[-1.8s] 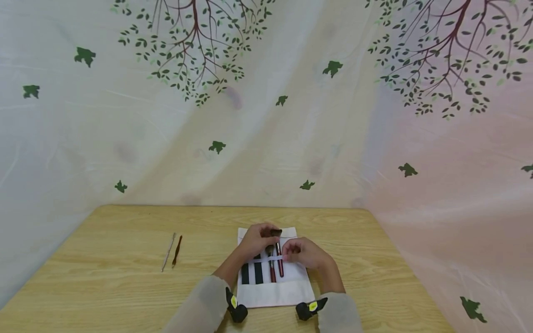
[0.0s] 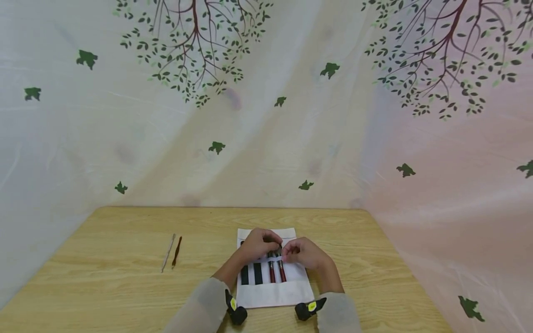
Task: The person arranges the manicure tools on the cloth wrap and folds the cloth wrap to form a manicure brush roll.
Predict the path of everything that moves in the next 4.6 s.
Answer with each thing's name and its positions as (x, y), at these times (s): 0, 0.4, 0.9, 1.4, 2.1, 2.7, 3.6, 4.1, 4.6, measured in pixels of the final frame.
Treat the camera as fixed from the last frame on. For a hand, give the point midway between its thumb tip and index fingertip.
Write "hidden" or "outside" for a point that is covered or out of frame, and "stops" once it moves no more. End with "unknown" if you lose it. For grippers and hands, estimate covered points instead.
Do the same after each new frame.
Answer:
thin dark red cuticle pusher: (177, 253) (177, 253) (177, 253) (177, 253) (176, 254) (181, 250) (198, 242) (207, 237) (223, 235)
left hand: (281, 243) (276, 235) (238, 224) (201, 226) (186, 239) (189, 243) (204, 236) (213, 234) (230, 226)

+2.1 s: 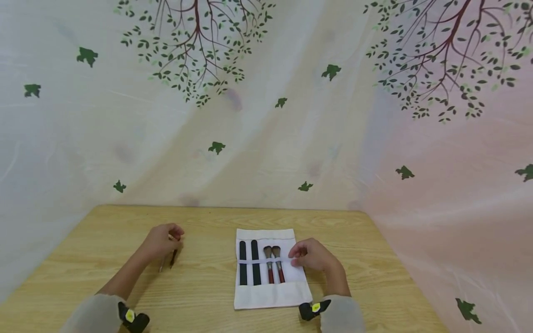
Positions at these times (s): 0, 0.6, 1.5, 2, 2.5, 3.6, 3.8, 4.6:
thin dark red cuticle pusher: (175, 254) (180, 251) (198, 242) (207, 238) (223, 236) (274, 232) (281, 233) (284, 239)
left hand: (184, 239) (188, 243) (204, 236) (212, 234) (229, 226) (274, 220) (280, 222) (283, 226)

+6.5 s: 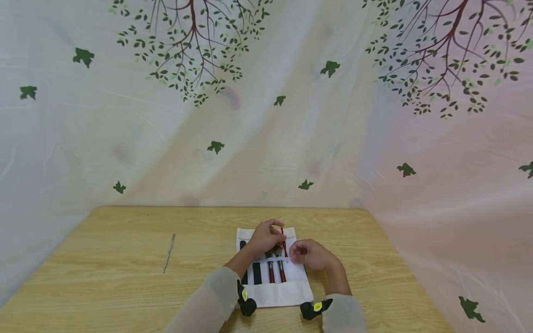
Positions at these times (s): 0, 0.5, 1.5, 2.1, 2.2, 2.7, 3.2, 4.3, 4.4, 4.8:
thin dark red cuticle pusher: (285, 244) (286, 250) (287, 263) stops
left hand: (286, 232) (287, 235) (289, 247) (288, 251) (288, 252) (279, 237) (239, 229) (175, 237) stops

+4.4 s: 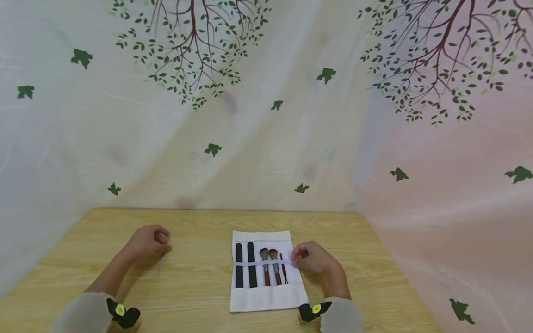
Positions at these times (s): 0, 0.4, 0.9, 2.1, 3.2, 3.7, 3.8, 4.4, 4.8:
silver metal cuticle pusher: (163, 256) (162, 256) (163, 254) (232, 236) (278, 233) (283, 237) (284, 238) (288, 247) (289, 255)
left hand: (170, 242) (172, 243) (177, 240) (240, 219) (277, 217) (283, 222) (284, 222) (289, 232) (290, 238)

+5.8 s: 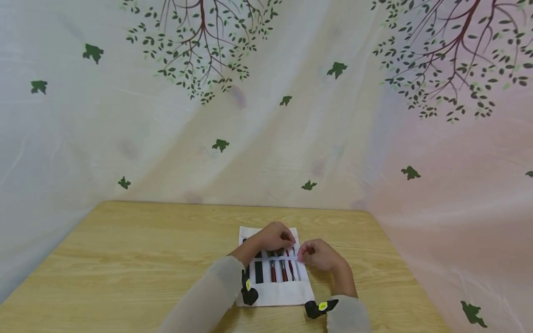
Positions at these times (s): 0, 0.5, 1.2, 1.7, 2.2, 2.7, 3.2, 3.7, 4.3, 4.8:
silver metal cuticle pusher: (297, 265) (259, 240) stops
white cloth tool wrap: (273, 267) (273, 267) (267, 267) (258, 263) (256, 260) (252, 258) (253, 259) (254, 259) (255, 263) (257, 267)
left hand: (294, 244) (278, 234) (255, 250) (244, 251) (238, 255) (236, 266) (237, 266) (236, 275) (238, 279) (237, 285)
right hand: (302, 258) (301, 257) (287, 245) (268, 249) (257, 274) (266, 273) (267, 272) (272, 272) (275, 277) (277, 283)

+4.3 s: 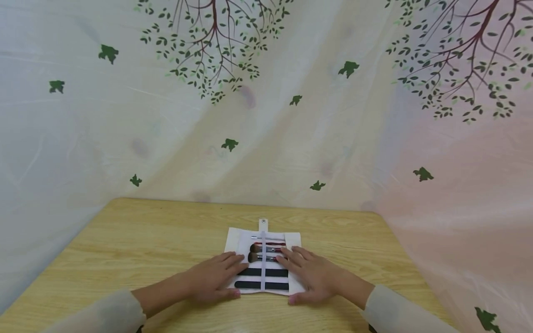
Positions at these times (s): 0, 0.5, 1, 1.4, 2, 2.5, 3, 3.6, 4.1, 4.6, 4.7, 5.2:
white cloth tool wrap: (263, 262) (265, 266) (265, 265) (264, 262) (265, 254) (265, 252) (265, 252) (264, 251) (264, 245) stops
left hand: (246, 277) (245, 283) (235, 284) (230, 278) (231, 251) (229, 249) (233, 246) (248, 259) (245, 241) (243, 234) (243, 233) (246, 240)
right hand: (282, 276) (285, 282) (290, 289) (297, 282) (299, 261) (298, 253) (298, 248) (285, 259) (286, 243) (285, 232) (284, 232) (284, 243)

